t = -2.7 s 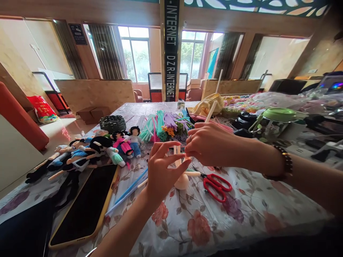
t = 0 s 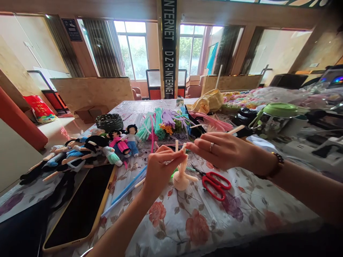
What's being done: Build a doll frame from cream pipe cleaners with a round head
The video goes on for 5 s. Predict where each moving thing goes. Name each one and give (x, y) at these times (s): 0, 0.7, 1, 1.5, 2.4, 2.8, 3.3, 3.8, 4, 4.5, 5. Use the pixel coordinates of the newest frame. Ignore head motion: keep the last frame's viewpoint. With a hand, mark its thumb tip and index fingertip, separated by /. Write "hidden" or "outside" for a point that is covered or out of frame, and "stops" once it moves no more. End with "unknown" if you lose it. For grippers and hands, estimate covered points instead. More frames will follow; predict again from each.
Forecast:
cream pipe cleaner doll frame with round head: (181, 176) (183, 178) (183, 178) (183, 178) (182, 177) (183, 177) (183, 179) (180, 180) (181, 181) (186, 185) (188, 187)
right hand: (197, 149)/(195, 152) (189, 151)/(185, 151) (190, 156)/(183, 151) (189, 161)/(182, 150) (187, 160)/(181, 150) (188, 161)/(182, 151) (188, 159)/(183, 153) (185, 159)/(182, 161) (186, 160)/(185, 157) (189, 161)/(184, 152) (191, 166)/(189, 169)

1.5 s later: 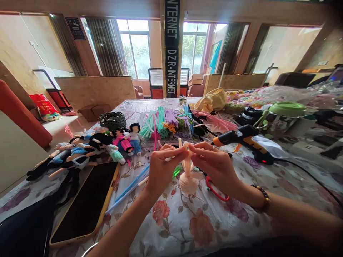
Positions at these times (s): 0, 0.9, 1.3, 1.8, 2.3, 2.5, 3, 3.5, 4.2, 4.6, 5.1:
cream pipe cleaner doll frame with round head: (188, 177) (187, 176) (188, 176) (187, 178) (185, 179) (186, 180) (191, 184) (193, 186) (196, 188) (169, 153) (166, 152)
left hand: (187, 154)/(189, 149) (188, 152)/(192, 149) (189, 153)/(191, 148) (189, 154)/(191, 149) (190, 155)/(191, 151) (191, 156)/(192, 152) (193, 157)/(196, 151) (196, 158)/(198, 154) (197, 161)/(197, 160) (159, 132)/(155, 130) (161, 135)/(156, 132)
right hand: (194, 160)/(187, 148) (191, 159)/(186, 148) (193, 160)/(187, 150) (192, 158)/(188, 152) (189, 157)/(186, 160) (190, 159)/(189, 155) (194, 160)/(188, 150) (196, 165)/(193, 168) (198, 166)/(196, 168) (207, 152)/(206, 149) (201, 155)/(198, 150)

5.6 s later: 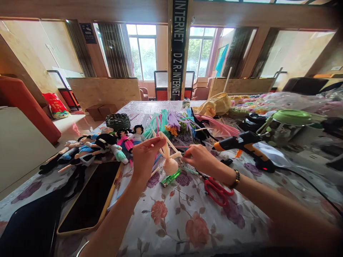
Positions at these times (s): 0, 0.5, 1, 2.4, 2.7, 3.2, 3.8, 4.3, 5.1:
cream pipe cleaner doll frame with round head: (169, 160) (167, 160) (176, 169) (179, 173) (180, 172) (181, 171) (182, 172) (178, 172) (176, 170)
red-handled scissors: (215, 188) (215, 188) (215, 188) (215, 188) (215, 188) (215, 188) (215, 188) (212, 185) (217, 156)
short cream pipe cleaner piece: hidden hidden (187, 141) (191, 145) (198, 154) hidden hidden hidden hidden
left hand: (165, 141)/(162, 138) (164, 140)/(161, 137) (177, 148)/(175, 146) (181, 153)/(179, 148) (181, 153)/(181, 147) (182, 149)/(179, 149) (183, 150)/(181, 149) (181, 149)/(179, 148) (176, 143)/(172, 149)
right hand: (183, 158)/(184, 161) (183, 157)/(184, 160) (187, 143)/(185, 145) (191, 147)/(191, 148) (201, 158)/(201, 160) (206, 162)/(204, 164) (204, 156)/(206, 159) (218, 195)/(222, 184) (213, 157)/(213, 163)

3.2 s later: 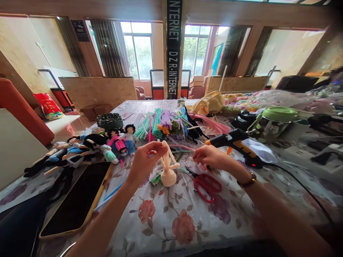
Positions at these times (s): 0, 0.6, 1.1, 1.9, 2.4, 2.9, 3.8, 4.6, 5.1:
cream pipe cleaner doll frame with round head: (168, 171) (173, 172) (167, 172) (161, 173) (155, 181) (156, 180) (155, 181) (152, 181) (150, 181)
red-handled scissors: (204, 183) (204, 183) (200, 183) (201, 155) (204, 157) (195, 168) (191, 166) (192, 167) (189, 160)
left hand: (169, 148)/(167, 148) (170, 149)/(169, 148) (168, 149)/(166, 147) (161, 143)/(159, 148) (165, 146)/(163, 152) (168, 149)/(166, 152) stops
right hand: (196, 160)/(194, 163) (192, 155)/(195, 158) (205, 193)/(210, 182) (198, 156)/(199, 161) (190, 155)/(207, 167) (190, 155)/(198, 179) (182, 152)/(194, 180) (180, 161)/(197, 178) (178, 158)/(193, 175)

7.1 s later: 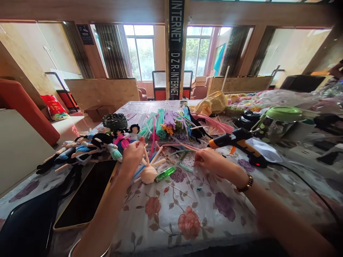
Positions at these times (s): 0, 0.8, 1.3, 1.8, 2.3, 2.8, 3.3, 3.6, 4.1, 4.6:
short cream pipe cleaner piece: hidden (188, 147) (183, 154) (183, 155) (182, 155) (181, 156) (181, 156) (180, 156) (180, 156) (177, 153)
left hand: (148, 137)/(146, 148) (139, 138)/(135, 139) (181, 157)/(182, 154) (182, 157)/(182, 160) (181, 156)/(181, 158) (177, 154)/(177, 156) (177, 154)/(178, 157) (179, 156)/(180, 159) (175, 155)/(178, 158) (170, 151)/(173, 154)
right hand: (196, 162)/(197, 164) (191, 154)/(194, 157) (185, 155)/(185, 157) (183, 157)/(182, 159) (182, 158)/(181, 159) (188, 149)/(189, 155) (188, 151)/(182, 151) (180, 157)/(178, 160) (182, 156)/(182, 160) (188, 155)/(183, 154)

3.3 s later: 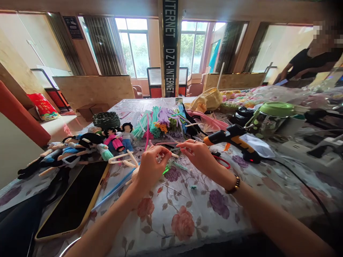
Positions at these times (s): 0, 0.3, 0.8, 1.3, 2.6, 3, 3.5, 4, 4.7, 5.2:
short cream pipe cleaner piece: (175, 155) (173, 155) (173, 155) (170, 152) (171, 155) (171, 154) (172, 156) (172, 156) (164, 151) (158, 147)
left hand: (170, 153)/(171, 157) (172, 155)/(173, 158) (168, 154)/(171, 157) (163, 151)/(166, 153) (163, 151)/(165, 155) (162, 152)/(165, 155) (169, 156)/(171, 158) (164, 153)/(167, 157) (169, 156)/(171, 160) (151, 144)/(154, 147)
right hand: (182, 150)/(176, 149) (173, 156)/(172, 159) (176, 155)/(175, 159) (182, 154)/(177, 153) (177, 156)/(178, 160) (179, 155)/(179, 157) (174, 158)/(169, 159) (178, 157)/(177, 161) (172, 160)/(169, 162) (187, 152)/(180, 156)

